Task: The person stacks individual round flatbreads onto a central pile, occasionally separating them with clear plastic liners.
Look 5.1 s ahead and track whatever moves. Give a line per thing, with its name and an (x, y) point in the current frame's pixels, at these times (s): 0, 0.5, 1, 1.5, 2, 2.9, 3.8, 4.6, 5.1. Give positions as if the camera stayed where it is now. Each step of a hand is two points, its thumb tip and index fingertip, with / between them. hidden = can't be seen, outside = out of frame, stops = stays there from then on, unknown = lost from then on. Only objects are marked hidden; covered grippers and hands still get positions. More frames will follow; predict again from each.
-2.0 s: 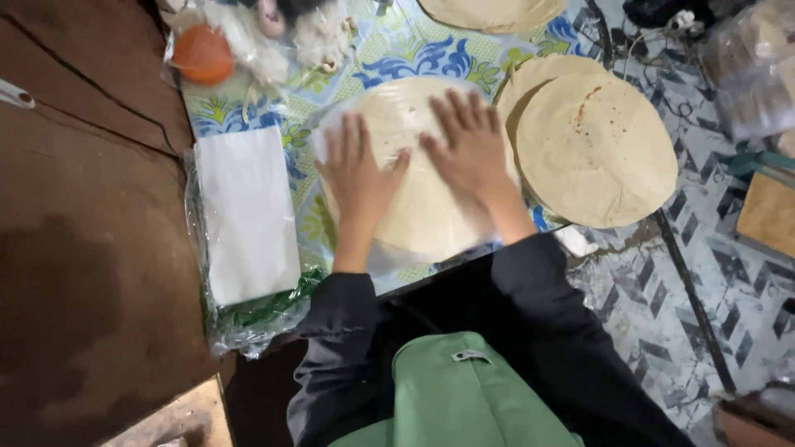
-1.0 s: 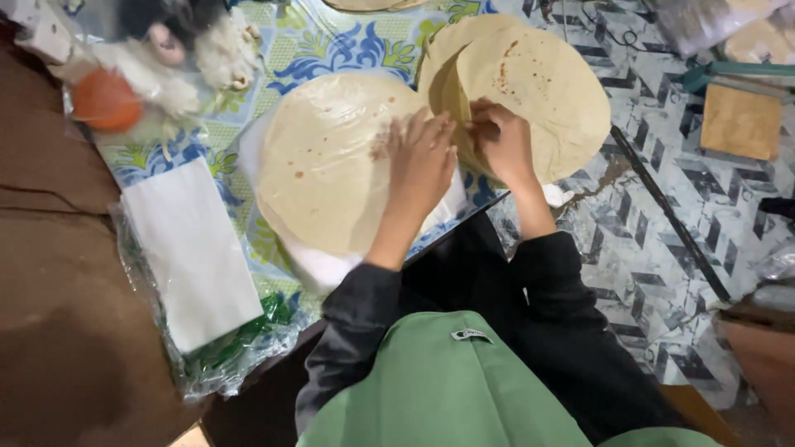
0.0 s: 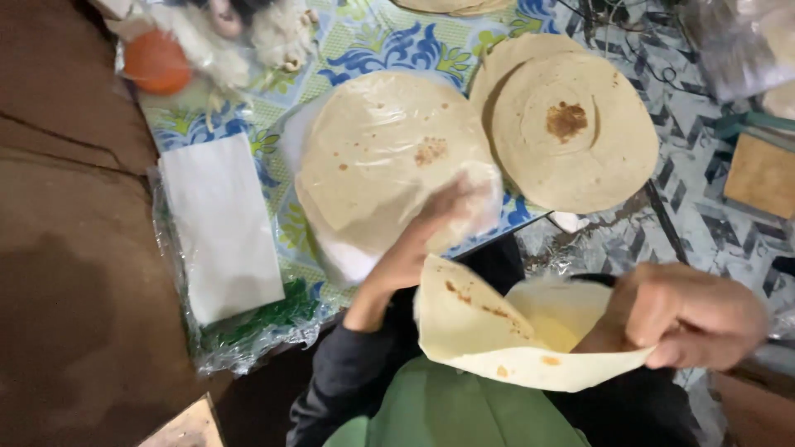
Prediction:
round flatbread with small brown specks: (528, 333) (397, 161) stops
clear plastic liner: hidden hidden (214, 218) (219, 226) (274, 207) (377, 162) (386, 165) stops
left hand: (469, 266)/(467, 221) (321, 171)/(317, 175) (273, 215)/(267, 220) (271, 255)/(257, 237) (321, 244)/(266, 216) (336, 220)/(325, 239) (332, 246)/(333, 246) (331, 237)/(324, 235) (345, 256)/(335, 255)
right hand: (664, 340)/(651, 336) (463, 124)/(465, 122) (472, 138)/(500, 103) (435, 152)/(434, 127) (312, 200)/(298, 169) (471, 147)/(468, 115) (490, 189)/(487, 151) (487, 180)/(490, 143) (489, 206)/(489, 148)

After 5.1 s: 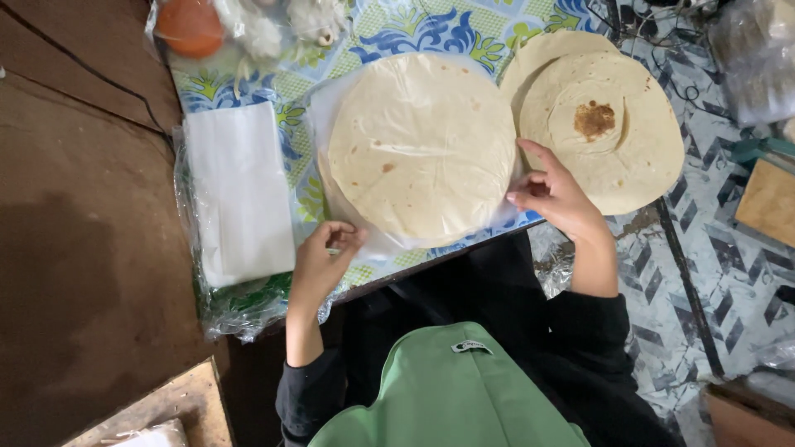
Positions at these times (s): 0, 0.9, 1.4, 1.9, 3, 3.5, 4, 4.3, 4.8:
round flatbread with scorched centre: (601, 133) (601, 133) (601, 133) (612, 141) (599, 131) (576, 155) (544, 190) (517, 219) (418, 163)
left hand: (363, 235)/(352, 234) (430, 152)/(393, 104) (416, 157)/(385, 107) (523, 177)/(529, 157) (540, 195)/(536, 158) (556, 182)/(553, 141) (554, 227)/(549, 162) (412, 230)/(414, 210) (344, 142)/(349, 140)
right hand: (513, 200)/(519, 142) (441, 123)/(442, 83) (531, 163)/(562, 118) (540, 170)/(553, 157) (647, 138)/(638, 126) unknown

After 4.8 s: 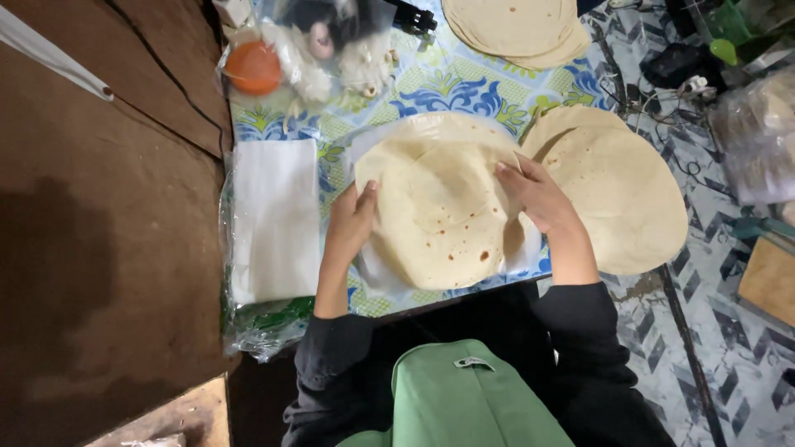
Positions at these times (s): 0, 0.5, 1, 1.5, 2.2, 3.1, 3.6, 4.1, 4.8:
round flatbread with scorched centre: (441, 209) (446, 199) (449, 190) stops
clear plastic liner: hidden hidden (273, 216) (280, 217) (424, 217) (452, 222) (430, 239) (447, 197) (445, 195)
left hand: (376, 185)/(379, 183) (377, 195)/(367, 194) (384, 230)/(368, 234) (321, 244)/(279, 238) (411, 263)/(394, 230) (409, 253)/(412, 253) (356, 231)/(378, 229) (371, 184)/(376, 194) (381, 167)/(372, 183)
right hand: (501, 169)/(492, 162) (516, 175)/(512, 166) (510, 201)/(532, 153) (515, 200)/(533, 160) (446, 212)/(429, 192) (492, 189)/(500, 155) (477, 197)/(457, 182) (495, 121)/(530, 83) (510, 139)/(509, 115)

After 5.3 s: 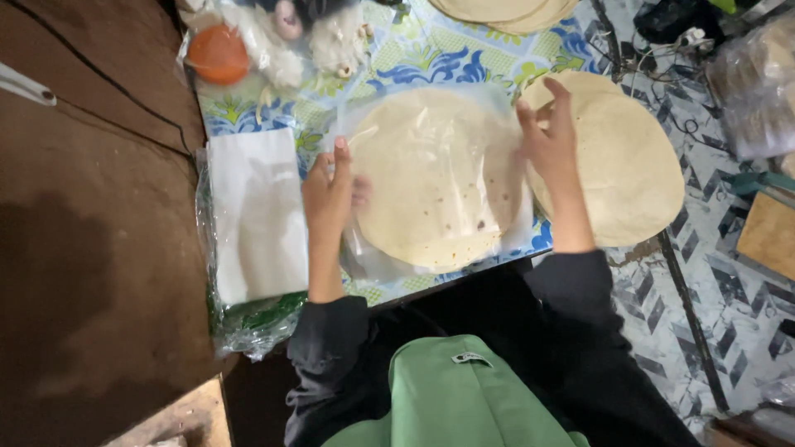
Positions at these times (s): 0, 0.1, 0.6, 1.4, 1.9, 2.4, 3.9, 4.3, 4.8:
round flatbread with orange-brown spot: (609, 169) (609, 169) (609, 169) (609, 169) (609, 169) (618, 167) (613, 165) (745, 229) (502, 302)
left hand: (344, 148)/(347, 167) (352, 177)/(351, 185) (379, 250)/(378, 251) (424, 176)/(375, 140) (412, 174)/(367, 139) (526, 187)/(536, 167) (521, 197)/(527, 176) (543, 208)/(529, 166) (408, 278)/(404, 269)
right hand: (516, 113)/(542, 85) (521, 147)/(548, 108) (521, 208)/(526, 195) (492, 145)/(497, 118) (536, 186)/(551, 160) (545, 187)/(552, 180) (629, 159)/(636, 158) (702, 231)/(693, 216) (590, 248)/(595, 193)

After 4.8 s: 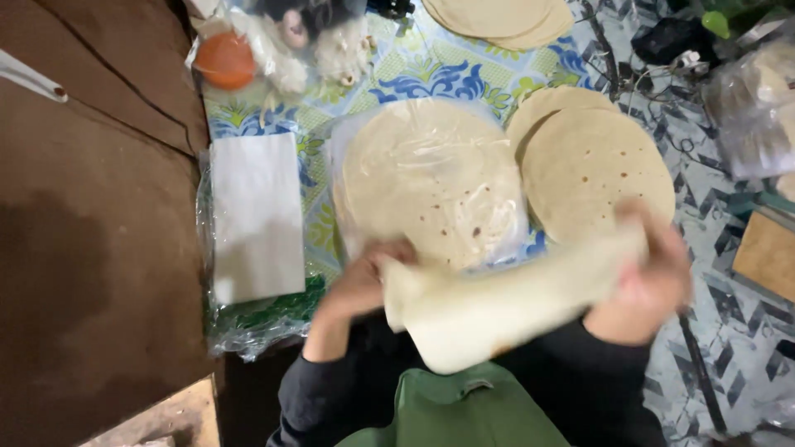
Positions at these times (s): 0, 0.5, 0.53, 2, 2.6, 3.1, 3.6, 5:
round flatbread with orange-brown spot: (509, 302) (433, 189) (432, 188) (435, 183) stops
clear plastic liner: hidden (259, 217) (259, 217) (276, 209) (282, 210) (299, 211) (350, 217) (429, 151)
clear plastic liner: hidden hidden hidden hidden hidden hidden (271, 225) (242, 226)
left hand: (415, 277)/(412, 269) (364, 189)/(356, 195) (363, 187)/(353, 192) (316, 226)/(296, 211) (311, 238)/(277, 235) (332, 236)/(304, 222) (275, 244)/(253, 236) (379, 171)/(364, 149)
right hand: (596, 249)/(601, 197) (501, 147)/(510, 150) (500, 146)/(509, 148) (419, 200)/(417, 167) (361, 221)/(352, 195) (351, 211)/(345, 189) (365, 201)/(353, 178) (526, 143)/(509, 151)

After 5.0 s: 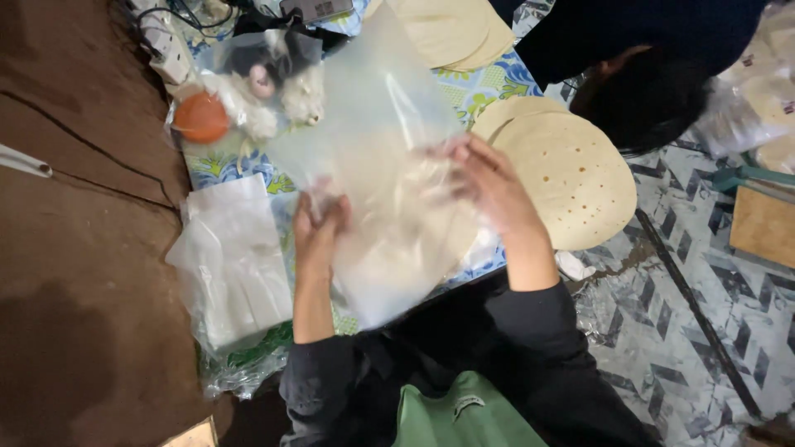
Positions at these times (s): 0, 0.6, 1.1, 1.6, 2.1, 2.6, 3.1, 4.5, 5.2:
clear plastic liner: (379, 174) (391, 198) (384, 197) (384, 203) stops
left hand: (341, 199)/(326, 180) (317, 199)/(282, 191) (332, 258)/(301, 235) (341, 286)/(314, 259) (343, 285)/(282, 248) (473, 248)/(468, 218) (491, 229)/(493, 201) (485, 226)/(490, 193) (485, 228)/(488, 200)
right hand: (458, 154)/(445, 164) (471, 172)/(471, 148) (474, 214)/(472, 179) (479, 238)/(470, 208) (497, 224)/(498, 195) (514, 209)/(513, 200) (517, 207)/(512, 198) (507, 203)/(511, 195) (522, 192)/(524, 183)

